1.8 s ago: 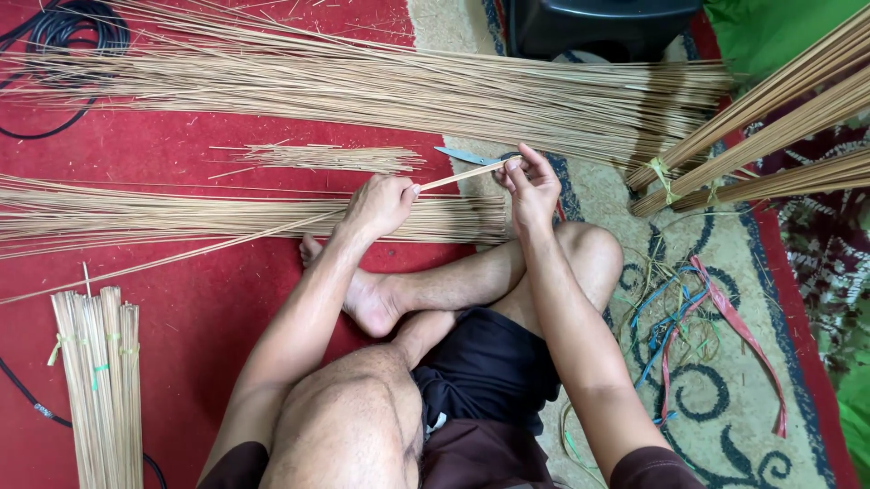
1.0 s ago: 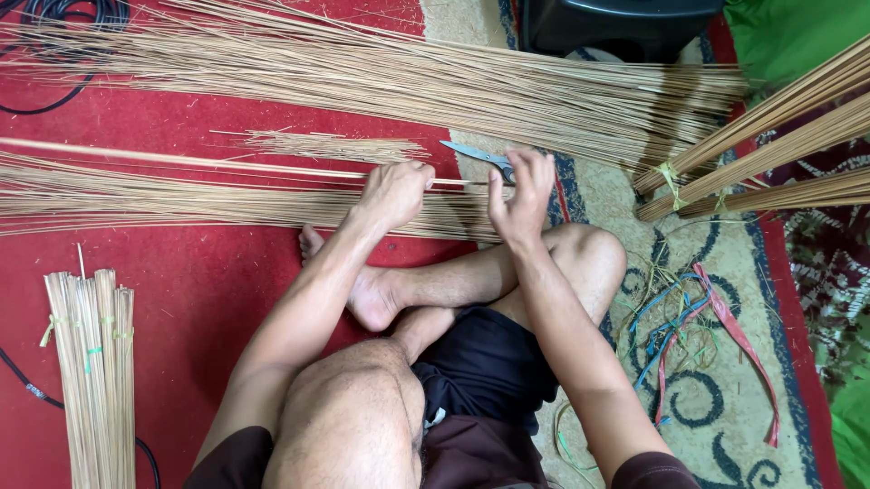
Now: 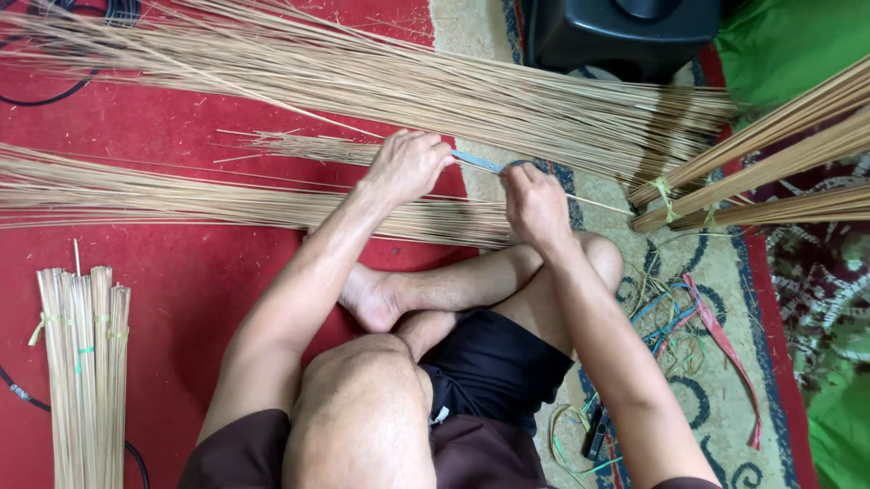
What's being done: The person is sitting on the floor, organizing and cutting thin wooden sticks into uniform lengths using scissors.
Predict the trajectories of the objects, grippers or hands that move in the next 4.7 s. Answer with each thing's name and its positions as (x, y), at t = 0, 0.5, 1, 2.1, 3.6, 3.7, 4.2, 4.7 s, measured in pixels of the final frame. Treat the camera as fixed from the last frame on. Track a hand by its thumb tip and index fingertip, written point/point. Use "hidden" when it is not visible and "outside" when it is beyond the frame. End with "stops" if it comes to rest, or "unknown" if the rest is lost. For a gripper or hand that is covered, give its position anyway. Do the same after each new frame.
long thin wooden stick: (347, 126) (428, 125) (427, 208) (502, 259) (549, 310) (549, 323) (525, 309) (506, 328)
left hand: (445, 159)/(440, 160) (464, 144)/(454, 141) (464, 217)/(460, 215) (466, 240)/(460, 237) (428, 230)/(422, 229) (442, 237)/(438, 235) (384, 198)/(380, 176) (361, 186)/(368, 174)
right hand: (505, 178)/(504, 177) (566, 208)/(563, 201) (509, 242)/(514, 234) (498, 264)/(498, 261) (486, 274)/(480, 287) (475, 270)/(467, 274) (469, 271)/(464, 274) (448, 277)/(438, 285)

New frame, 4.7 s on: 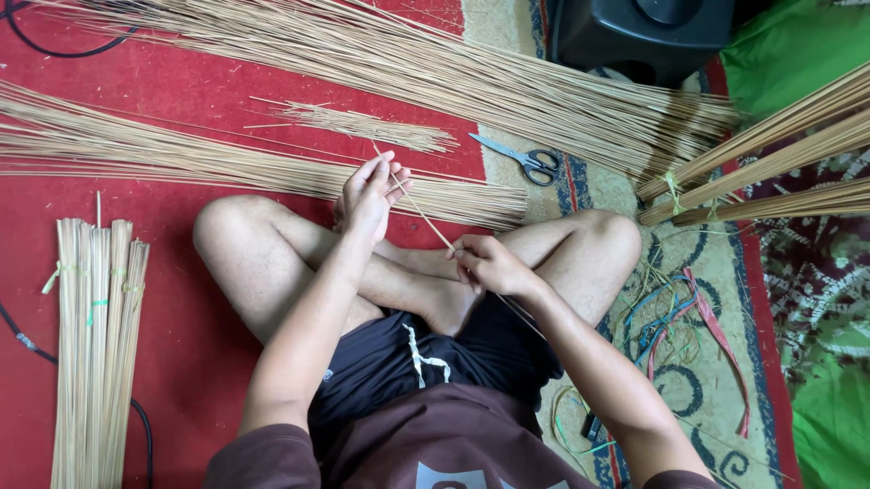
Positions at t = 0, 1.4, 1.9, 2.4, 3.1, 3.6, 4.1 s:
black-handled scissors: (521, 158) (511, 142) (433, 167) (428, 163) (428, 157) stops
long thin wooden stick: (514, 307) (502, 297) (497, 300) (493, 300) (494, 309) stops
left hand: (382, 162)/(387, 152) (403, 168)/(408, 164) (404, 174)/(412, 165) (404, 175)/(400, 158) (406, 176)/(405, 167) (408, 177)/(407, 170) (410, 179)/(411, 170)
right hand: (462, 253)/(451, 261) (510, 173)/(527, 174) (458, 195)/(484, 188) (450, 189)/(484, 183) stops

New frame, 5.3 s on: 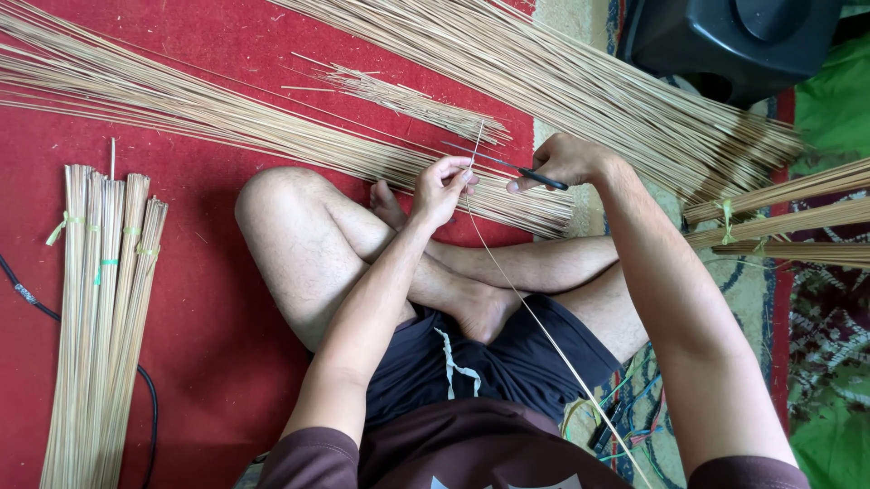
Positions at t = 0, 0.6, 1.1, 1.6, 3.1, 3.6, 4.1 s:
black-handled scissors: (514, 168) (511, 169) (523, 160) (547, 154) (554, 169) stops
long thin wooden stick: (541, 326) (540, 327) (538, 324) (543, 328) (550, 289) (487, 226) (442, 174)
left hand: (469, 173)/(472, 161) (464, 175)/(468, 164) (461, 171)/(464, 161) (458, 166)/(458, 164) (411, 147)/(422, 137) (405, 141)/(412, 127) (411, 148)/(420, 135)
right hand: (513, 190)/(544, 187) (512, 192)/(545, 187) (522, 184)/(547, 182) (564, 183)/(578, 168) (507, 236)/(509, 260) (515, 249)/(511, 269) (533, 251)/(530, 273)

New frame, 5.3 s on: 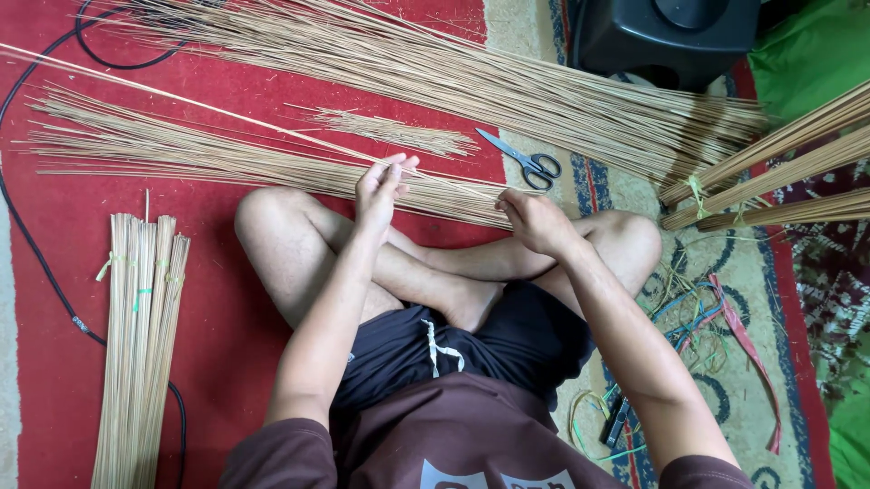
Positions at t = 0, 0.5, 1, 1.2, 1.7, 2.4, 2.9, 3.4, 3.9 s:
long thin wooden stick: (258, 124) (271, 156) (285, 156) (288, 154) (290, 154) (299, 154) (300, 165) (284, 164) (283, 183)
left hand: (395, 166)/(402, 156) (425, 189)/(425, 185) (420, 180)/(422, 176) (418, 179)/(418, 177) (415, 179)/(421, 175) (412, 174)/(416, 171) (409, 179)/(414, 175) stops
right hand: (503, 206)/(502, 207) (516, 206)/(512, 207) (531, 196)/(532, 199) (533, 195)/(535, 195) (537, 198)/(535, 195) (540, 198)/(541, 198) (536, 197)/(535, 193) (540, 195)/(535, 188) (544, 183)/(548, 182)

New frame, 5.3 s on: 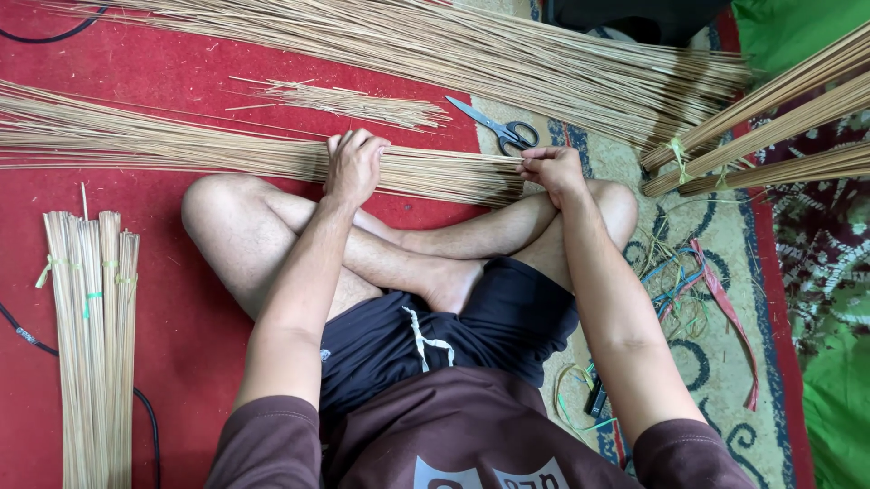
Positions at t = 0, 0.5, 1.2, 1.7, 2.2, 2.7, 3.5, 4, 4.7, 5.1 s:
left hand: (380, 151)/(387, 146) (388, 158)/(394, 155) (388, 166)/(385, 148) (387, 169)/(387, 152) (389, 168)/(387, 153) (390, 169)/(387, 154) (390, 171)/(391, 157) (390, 169)/(392, 154) (395, 174)/(397, 154) (400, 176)/(402, 153)
right hand: (527, 161)/(526, 156) (532, 170)/(523, 163) (531, 173)/(530, 162) (532, 165)/(528, 159) (522, 174)/(517, 164) (522, 176)/(510, 162) (517, 175)/(511, 162) (514, 176)/(510, 173) (515, 166)/(518, 162) (501, 160)/(497, 158)

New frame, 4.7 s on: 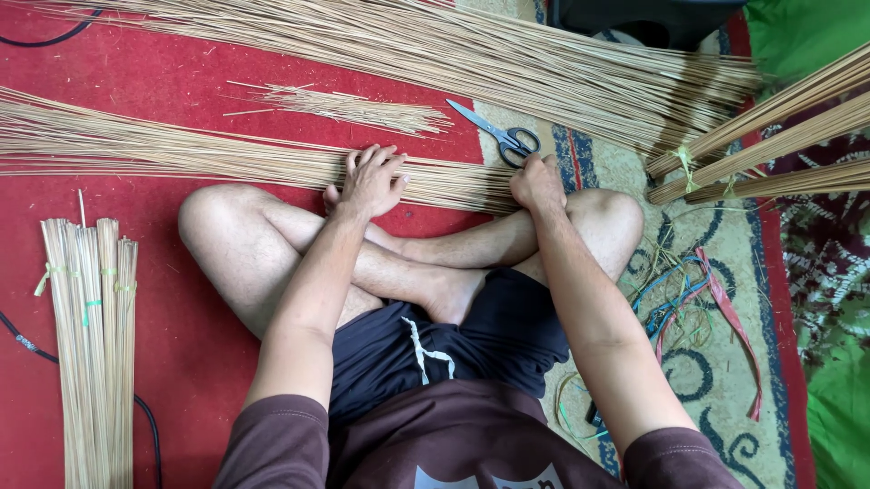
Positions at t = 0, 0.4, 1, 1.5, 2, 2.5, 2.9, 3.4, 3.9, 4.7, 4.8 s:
long thin wooden stick: hidden hidden hidden hidden hidden (285, 117) (294, 146) (287, 137) (274, 133) (282, 155) (282, 155)
left hand: (402, 179)/(404, 159) (407, 181)/(409, 158) (443, 155)/(442, 137) (451, 159)/(455, 142) (447, 172)/(449, 155) (451, 164)/(457, 151) (377, 155)/(383, 148) (366, 143)/(374, 140) (400, 161)/(408, 158) stops
right hand: (522, 172)/(525, 169) (509, 167)/(504, 164) (512, 128)/(524, 109) (516, 128)/(523, 104) (515, 144)/(521, 116) (496, 158)/(487, 164) (495, 163)/(497, 157) (508, 161)/(506, 154) (508, 184)/(503, 176) (534, 176)/(532, 174) (534, 177)/(531, 175)

